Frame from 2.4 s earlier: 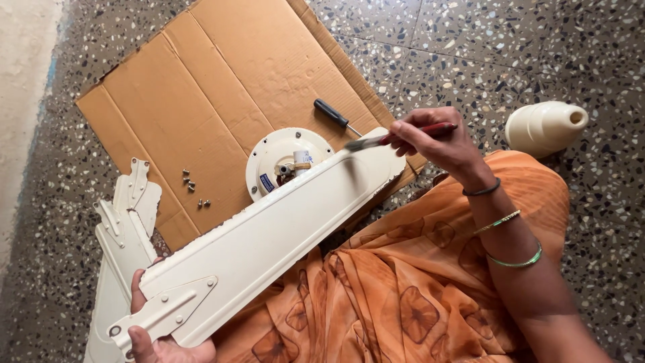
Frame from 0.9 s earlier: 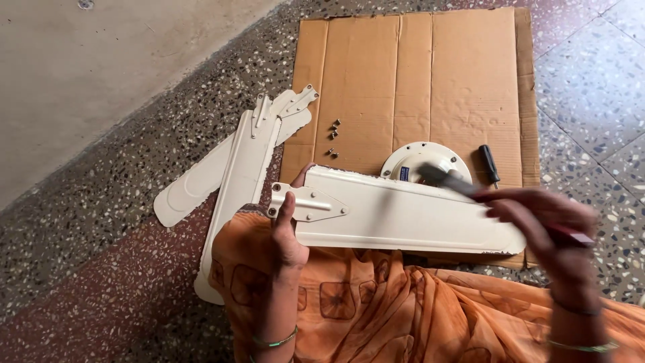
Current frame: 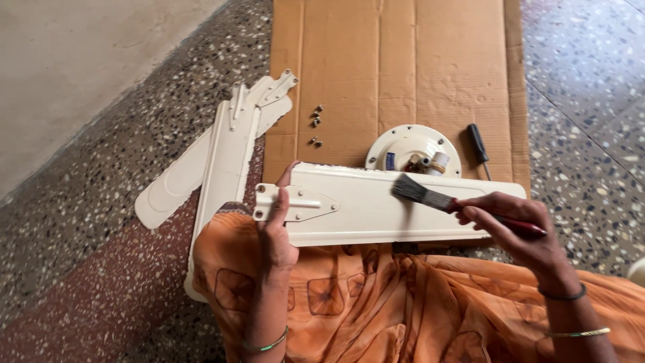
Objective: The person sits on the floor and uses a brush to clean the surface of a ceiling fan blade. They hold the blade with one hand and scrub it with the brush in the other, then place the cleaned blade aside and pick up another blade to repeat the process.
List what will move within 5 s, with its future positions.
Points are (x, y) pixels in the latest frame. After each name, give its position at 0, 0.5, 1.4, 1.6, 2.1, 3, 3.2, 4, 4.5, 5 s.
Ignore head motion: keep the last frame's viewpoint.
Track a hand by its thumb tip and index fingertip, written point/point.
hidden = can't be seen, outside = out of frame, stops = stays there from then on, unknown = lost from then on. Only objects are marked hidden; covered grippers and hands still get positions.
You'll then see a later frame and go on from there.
red-handled paintbrush: (466, 209) (562, 217) (417, 248) (456, 243) (571, 226) (438, 211) (354, 234) (398, 211) (544, 228) (557, 246)
cream ceiling fan blade: (398, 209) (396, 204) (392, 204) (391, 202) (389, 202) (394, 201) (400, 203) (395, 197) stops
left hand: (278, 189)/(294, 163) (276, 184)/(296, 158) (265, 182)/(297, 158) (263, 181)/(295, 158) (266, 182)/(293, 156) (271, 180)/(303, 155) (272, 180)/(304, 157) (281, 175)/(296, 153) (289, 173)/(298, 149) (284, 171)/(295, 147)
right hand: (474, 214)/(463, 207) (560, 215)/(559, 210) (422, 258)/(413, 243) (464, 251)/(455, 240) (563, 220)/(565, 216) (437, 217)/(436, 203) (365, 247)/(362, 231) (405, 231)/(403, 216) (544, 227)/(546, 217) (553, 245)/(555, 240)

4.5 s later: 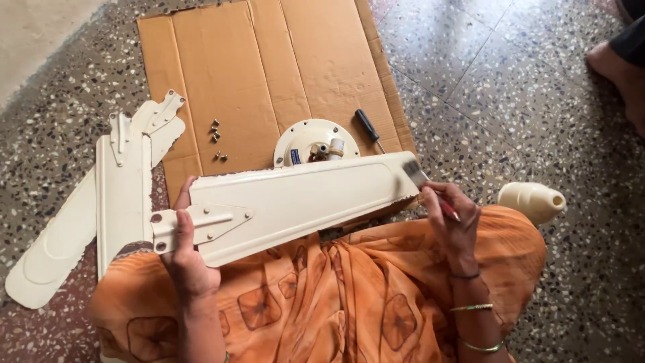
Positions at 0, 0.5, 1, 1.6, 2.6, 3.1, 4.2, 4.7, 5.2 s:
red-handled paintbrush: (431, 192) (445, 203) (440, 208) (386, 191) (396, 175) (425, 208) (334, 232) (356, 196) (395, 209)
cream ceiling fan blade: (297, 205) (299, 206) (299, 203) (300, 201) (315, 204) (316, 211) (290, 220) (291, 221) (287, 218)
left hand: (181, 210)/(190, 182) (176, 210)/(186, 180) (173, 208)/(183, 180) (172, 212)/(184, 183) (168, 248)/(181, 216) (160, 250)/(171, 182) (137, 231)/(174, 182) (137, 235)/(173, 184) (137, 230)/(173, 179)
right hand: (430, 190)/(430, 182) (442, 203)/(443, 198) (435, 201)/(431, 199) (388, 193)/(380, 188) (374, 183)/(380, 173) (376, 202)/(384, 206) (344, 211)/(329, 233) (356, 209)/(346, 205) (397, 211)/(387, 206)

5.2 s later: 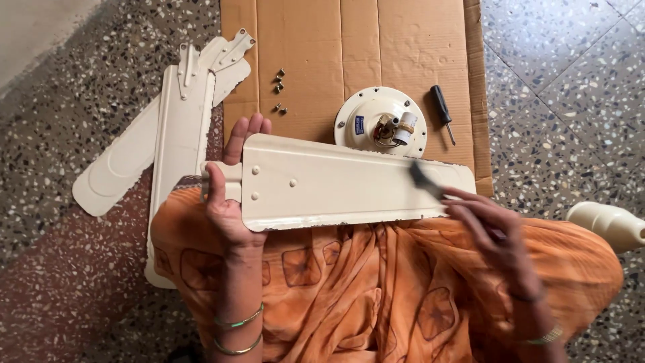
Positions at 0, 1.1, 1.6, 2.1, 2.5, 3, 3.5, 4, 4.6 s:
red-handled paintbrush: (456, 204) (497, 165) (526, 176) (529, 163) (532, 152) (528, 175) (523, 161) (503, 159) (587, 166)
cream ceiling fan blade: (348, 186) (409, 149) (501, 102) (484, 129) (490, 108) stops
cream ceiling fan blade: (181, 146) (181, 146) (181, 146) (181, 146) (181, 146) (174, 160) (183, 143) (160, 78) (443, 11)
left hand: (208, 163)/(246, 122) (277, 55)/(302, 46) (292, 128)/(300, 123) (337, 155)/(334, 143) (219, 152)/(203, 135) (162, 172)/(137, 160) (171, 167)/(163, 174) (122, 123)/(110, 132) (414, 119)/(419, 104)
right hand: (458, 207)/(447, 199) (460, 145)/(454, 142) (518, 111)/(514, 130) (508, 125)/(515, 136) (512, 127)/(514, 142) (527, 137)/(522, 146) (508, 144)/(505, 148) (490, 140)/(485, 138) (514, 165)/(543, 95)

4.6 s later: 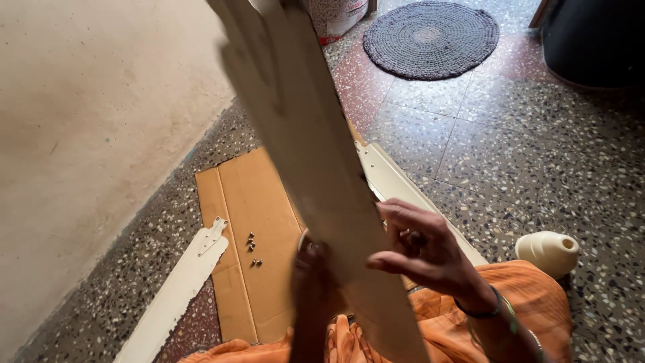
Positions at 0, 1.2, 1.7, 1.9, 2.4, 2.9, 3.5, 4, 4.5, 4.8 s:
red-handled paintbrush: (411, 242) (434, 304) (409, 280) (459, 300) (508, 322) (494, 312) (455, 307) outside (456, 303) outside
cream ceiling fan blade: (322, 182) (386, 297) (385, 299) (390, 302) (398, 301) (376, 291) (377, 300) (378, 309) (371, 313) (382, 311)
left hand: (332, 247)/(334, 236) (239, 297)/(266, 261) (236, 301)/(267, 266) (246, 303)/(266, 270) (263, 320)/(274, 285) (236, 327)/(260, 287) (226, 343)/(262, 298) (232, 343)/(268, 305) (227, 348)/(265, 309) (232, 352)/(271, 310)
right hand: (376, 256)/(368, 214) (375, 350)/(367, 312) (412, 313)/(413, 294) (478, 310)/(483, 304) (529, 312)/(533, 316) (503, 300)/(502, 303) (449, 296)/(443, 291) outside/(342, 358) (448, 294)/(448, 283) outside

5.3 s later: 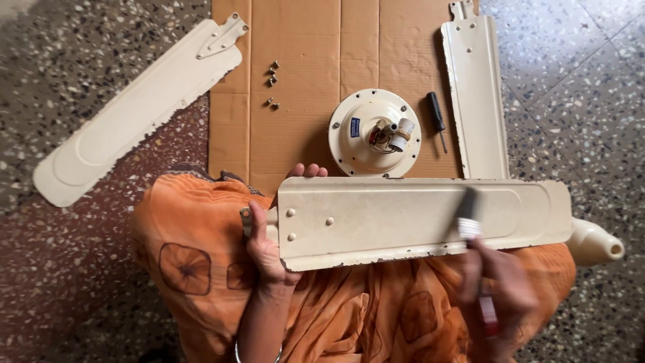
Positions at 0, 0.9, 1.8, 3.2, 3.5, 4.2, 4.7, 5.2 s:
red-handled paintbrush: (477, 257) (385, 274) (548, 252) (399, 291) (575, 281) (496, 221) (339, 78) (422, 50)
cream ceiling fan blade: (415, 219) (421, 218) (414, 214) (441, 218) (457, 212) (288, 89) (272, 63) (259, 62)
left hand: (248, 202)/(302, 168) (251, 201)/(298, 167) (258, 195)/(300, 164) (272, 181)/(322, 146) (292, 167)/(344, 135) (48, 123)/(120, 48) (73, 52)/outside (80, 51)/outside
right hand: (475, 249)/(477, 237) (386, 269)/(386, 255) (553, 246)/(551, 236) (388, 296)/(394, 280) (558, 270)/(558, 263) (491, 210)/(496, 199) (337, 73)/(325, 62) (413, 41)/(417, 48)

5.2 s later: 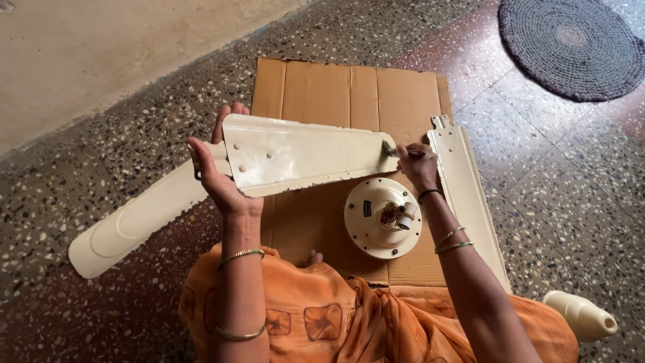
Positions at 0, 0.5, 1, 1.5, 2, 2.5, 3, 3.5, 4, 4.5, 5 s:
red-handled paintbrush: (405, 152) (336, 177) (305, 216) (360, 190) (373, 190) (333, 200) (301, 206) (364, 164) (338, 166) (415, 157) (417, 151)
cream ceiling fan blade: (300, 154) (306, 156) (312, 156) (312, 156) (312, 156) (314, 156) (315, 158) (315, 158) (314, 157) stops
left hand: (187, 143)/(226, 110) (186, 149)/(223, 114) (191, 147)/(228, 112) (193, 147)/(228, 113) (194, 147)/(231, 113) (197, 147)/(232, 114) (197, 149)/(233, 114) (204, 148)/(236, 114) (202, 150)/(233, 116) (198, 149)/(231, 116) (195, 148)/(229, 113)
right hand: (399, 146)/(401, 151) (335, 184)/(329, 176) (304, 218)/(306, 209) (357, 194)/(357, 192) (366, 189)/(368, 189) (333, 209)/(329, 200) (306, 208)/(304, 195) (360, 168)/(363, 162) (337, 166)/(333, 155) (405, 153)/(412, 155) (410, 150)/(412, 149)

